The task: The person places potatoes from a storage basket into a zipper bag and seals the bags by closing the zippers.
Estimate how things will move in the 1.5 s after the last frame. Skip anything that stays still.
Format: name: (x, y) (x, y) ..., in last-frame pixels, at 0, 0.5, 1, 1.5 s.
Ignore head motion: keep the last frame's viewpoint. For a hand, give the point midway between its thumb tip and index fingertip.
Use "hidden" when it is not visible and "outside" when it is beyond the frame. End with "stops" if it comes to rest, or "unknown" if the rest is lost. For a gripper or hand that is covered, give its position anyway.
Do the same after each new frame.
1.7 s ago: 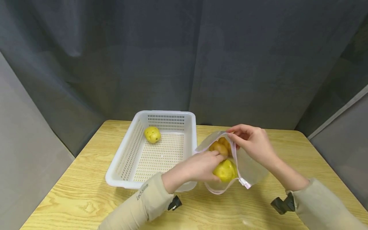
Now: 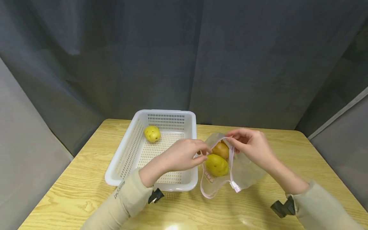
left hand: (213, 155) (209, 151) (202, 147) (196, 142)

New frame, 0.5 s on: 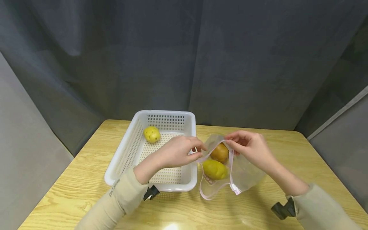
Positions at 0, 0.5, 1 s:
left hand: (208, 152) (201, 147) (196, 142)

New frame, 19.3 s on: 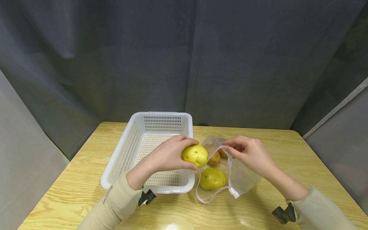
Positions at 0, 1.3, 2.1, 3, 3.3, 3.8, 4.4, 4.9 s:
spotted yellow potato: (195, 156) (209, 168) (215, 174) (216, 166) (218, 166) (220, 169) (221, 169) (222, 161)
left hand: (203, 154) (214, 166) (220, 171) (220, 165) (222, 166) (227, 170) (226, 168) (230, 168)

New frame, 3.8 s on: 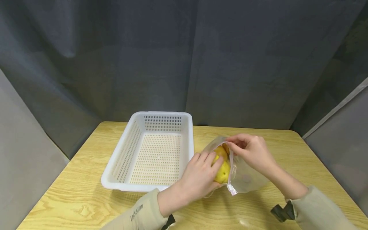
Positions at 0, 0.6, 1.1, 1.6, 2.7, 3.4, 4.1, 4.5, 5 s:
spotted yellow potato: (220, 169) (221, 168) (222, 161) (222, 159) (222, 165) stops
left hand: (227, 170) (226, 168) (230, 168) (226, 168) (210, 161) stops
right hand: (231, 142) (229, 142) (230, 142) (233, 141) (236, 143) (235, 150) (234, 156) (235, 156) (239, 171)

